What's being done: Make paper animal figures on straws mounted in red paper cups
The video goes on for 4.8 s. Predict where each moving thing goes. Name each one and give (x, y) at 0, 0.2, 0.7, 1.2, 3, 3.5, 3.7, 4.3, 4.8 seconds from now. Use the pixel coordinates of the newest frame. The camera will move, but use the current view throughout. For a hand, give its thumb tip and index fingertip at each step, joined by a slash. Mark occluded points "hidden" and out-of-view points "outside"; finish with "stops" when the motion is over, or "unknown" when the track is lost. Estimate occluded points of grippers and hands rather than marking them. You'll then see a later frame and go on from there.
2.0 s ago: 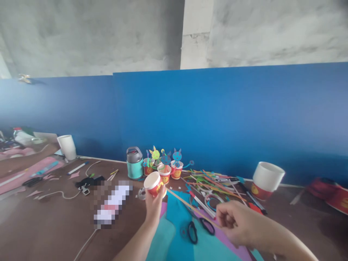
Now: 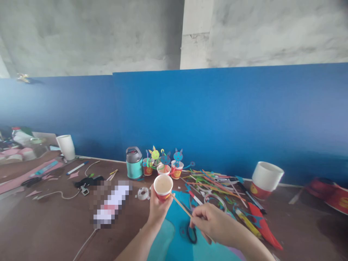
red paper cup: (163, 187) (164, 188) (164, 188) (176, 195) (175, 204) (174, 202) (176, 202) (173, 199) (177, 199)
wooden stick: (190, 215) (190, 215) (190, 214) (190, 213) (202, 188) (199, 187) (201, 190) (199, 199) (200, 180)
left hand: (173, 194)/(163, 183) (173, 194)/(164, 183) (173, 193)/(165, 182) (186, 204)/(177, 190) (189, 214)/(177, 194) (187, 210)/(181, 200) (190, 213)/(183, 201) (184, 204)/(180, 194) (185, 207)/(176, 189)
right hand: (192, 220)/(194, 233) (193, 220)/(195, 233) (192, 217)/(193, 231) (186, 214)/(190, 228) (190, 189)/(190, 197) (192, 187)/(193, 204) (195, 193)/(190, 189) (198, 197)/(200, 208) (194, 191)/(195, 195)

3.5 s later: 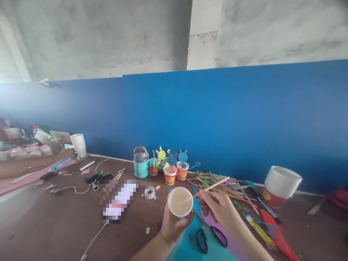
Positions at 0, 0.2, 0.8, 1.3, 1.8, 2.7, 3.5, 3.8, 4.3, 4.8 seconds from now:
red paper cup: (181, 203) (183, 203) (180, 200) (183, 200) (189, 206) (190, 207) (181, 195) (185, 198) (190, 203) (192, 205)
wooden stick: (207, 189) (209, 192) (206, 201) (208, 182) (200, 190) (199, 189) (199, 201) (201, 201) (202, 204) (201, 205)
left hand: (194, 212)/(188, 201) (197, 216)/(189, 203) (191, 206)/(187, 195) (192, 209)/(183, 190) (190, 209)/(183, 192) (191, 210)/(185, 193) (182, 200)/(176, 188) (181, 204)/(180, 189) (183, 207)/(186, 193) (187, 210)/(191, 199)
right hand: (200, 189)/(200, 207) (203, 195)/(198, 191) (205, 200)/(208, 211) (202, 193)/(202, 197) (197, 201)/(195, 201) (199, 199)/(199, 204) (207, 200)/(203, 208) (209, 202)/(205, 210) (212, 207)/(207, 213) (212, 210)/(205, 214)

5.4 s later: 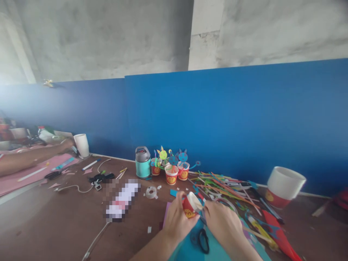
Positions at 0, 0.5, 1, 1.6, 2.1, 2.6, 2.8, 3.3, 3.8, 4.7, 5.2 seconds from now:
red paper cup: (191, 205) (191, 204) (192, 206) (194, 206) (195, 209) (204, 218) (205, 220) (216, 239) (187, 201) (189, 202) (187, 198)
wooden stick: (202, 207) (203, 208) (202, 208) (207, 206) (187, 193) (205, 212) (211, 218) (214, 207) (226, 192) (209, 197) (201, 200)
left hand: (194, 217)/(188, 196) (200, 218)/(189, 193) (202, 223)/(192, 196) (199, 220)/(190, 193) (204, 223)/(194, 196) (212, 246)/(205, 204) (215, 252)/(207, 207) outside/(215, 224) (198, 216)/(185, 190) (199, 214)/(187, 192) (193, 208)/(182, 193)
right hand: (210, 208)/(206, 215) (213, 206)/(208, 212) (212, 209)/(207, 215) (217, 209)/(211, 213) (207, 208)/(203, 214) unknown

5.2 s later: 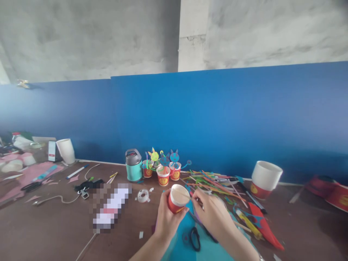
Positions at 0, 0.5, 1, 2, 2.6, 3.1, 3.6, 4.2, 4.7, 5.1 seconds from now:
red paper cup: (178, 198) (182, 203) (185, 206) (175, 196) (185, 198) (180, 204) (185, 203) (165, 192) stops
wooden stick: (191, 199) (190, 201) (192, 202) (194, 201) (190, 184) (224, 186) (208, 189) (208, 187) (186, 223) (186, 223)
black-handled scissors: (199, 230) (199, 230) (199, 230) (199, 230) (199, 230) (199, 230) (199, 230) (199, 230) (199, 230) (194, 222)
left hand: (185, 207)/(174, 193) (186, 211)/(179, 198) (189, 216)/(182, 194) (183, 205)/(173, 189) (191, 214)/(179, 190) (188, 213)/(178, 193) (192, 217)/(188, 198) (168, 191)/(169, 189) (165, 188)/(173, 194) (165, 188)/(170, 189)
right hand: (195, 199)/(194, 203) (197, 201)/(194, 207) (199, 204)/(194, 214) (203, 203)/(198, 210) (195, 200)/(190, 195) (217, 180)/(205, 186) (196, 189)/(198, 203) (202, 183)/(196, 189) unknown

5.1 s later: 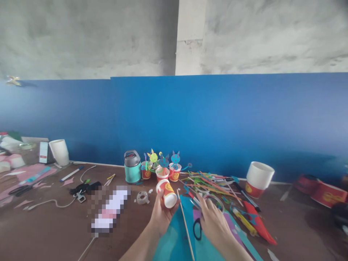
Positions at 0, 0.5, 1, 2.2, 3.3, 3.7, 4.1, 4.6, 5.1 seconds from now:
red paper cup: (167, 194) (165, 193) (167, 193) (167, 192) (160, 190) (165, 191) (169, 191) (181, 204) (180, 203)
wooden stick: (186, 225) (186, 225) (186, 225) (186, 225) (186, 225) (171, 217) (212, 196) (201, 197) (198, 199)
black-handled scissors: (198, 221) (179, 214) (176, 214) (194, 225) (198, 217) stops
left hand: (164, 189)/(169, 190) (163, 187)/(167, 189) (165, 189)/(172, 194) (169, 193)/(169, 190) (158, 187)/(161, 187) unknown
right hand: (208, 215)/(196, 195) (186, 219)/(176, 209) (186, 219)/(177, 209) (184, 208)/(184, 219) (174, 234)/(169, 230) (169, 233)/(165, 232) (220, 197)/(209, 199) (203, 195)/(196, 198) (199, 200)/(193, 205)

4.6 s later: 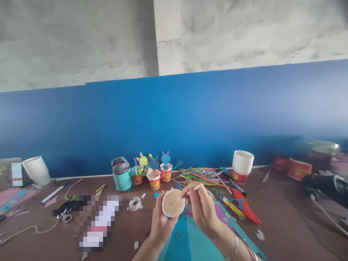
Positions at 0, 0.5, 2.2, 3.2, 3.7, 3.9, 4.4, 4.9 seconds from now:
red paper cup: (173, 203) (173, 202) (166, 201) (164, 208) (168, 201) (169, 198) stops
left hand: (179, 210)/(168, 193) (179, 209)/(171, 192) (172, 203)/(160, 189) (172, 205)/(160, 190) unknown
right hand: (191, 191)/(184, 195) (188, 196)/(183, 202) (210, 204)/(205, 207) (173, 223)/(167, 188) (171, 218)/(168, 212) (176, 207)/(174, 208) (177, 203)/(176, 204) (181, 196)/(175, 195)

